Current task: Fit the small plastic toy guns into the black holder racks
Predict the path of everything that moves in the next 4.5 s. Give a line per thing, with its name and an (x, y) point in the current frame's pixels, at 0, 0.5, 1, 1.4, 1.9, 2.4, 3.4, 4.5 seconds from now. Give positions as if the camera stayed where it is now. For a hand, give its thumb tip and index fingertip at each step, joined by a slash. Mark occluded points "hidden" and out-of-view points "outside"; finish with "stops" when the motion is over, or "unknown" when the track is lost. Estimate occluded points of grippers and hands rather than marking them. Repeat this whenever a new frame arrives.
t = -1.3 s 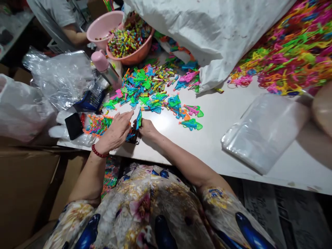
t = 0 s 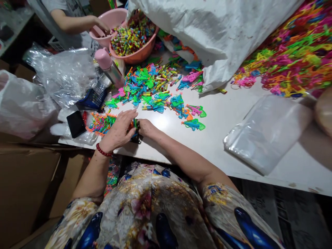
blue and green toy gun: (177, 102) (177, 102) (177, 102) (177, 102) (179, 103) (160, 116) (145, 124) (139, 128)
left hand: (134, 128)/(139, 115) (133, 128)/(140, 115) (134, 127)/(140, 117) (133, 126)/(139, 118) (136, 121)/(140, 112) (136, 115)/(141, 107) (137, 125)/(144, 112) (139, 129)/(145, 119)
right hand: (138, 129)/(134, 127) (138, 129)/(135, 128) (135, 129)/(133, 127) (139, 127)/(137, 126) (184, 109)/(185, 103) (163, 122)/(162, 120) (140, 127)/(138, 126) (138, 132)/(136, 130)

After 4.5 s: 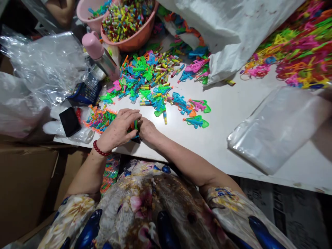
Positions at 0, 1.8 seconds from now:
blue and green toy gun: (159, 105) (143, 125)
left hand: (135, 128)/(142, 116) (132, 119)/(144, 111)

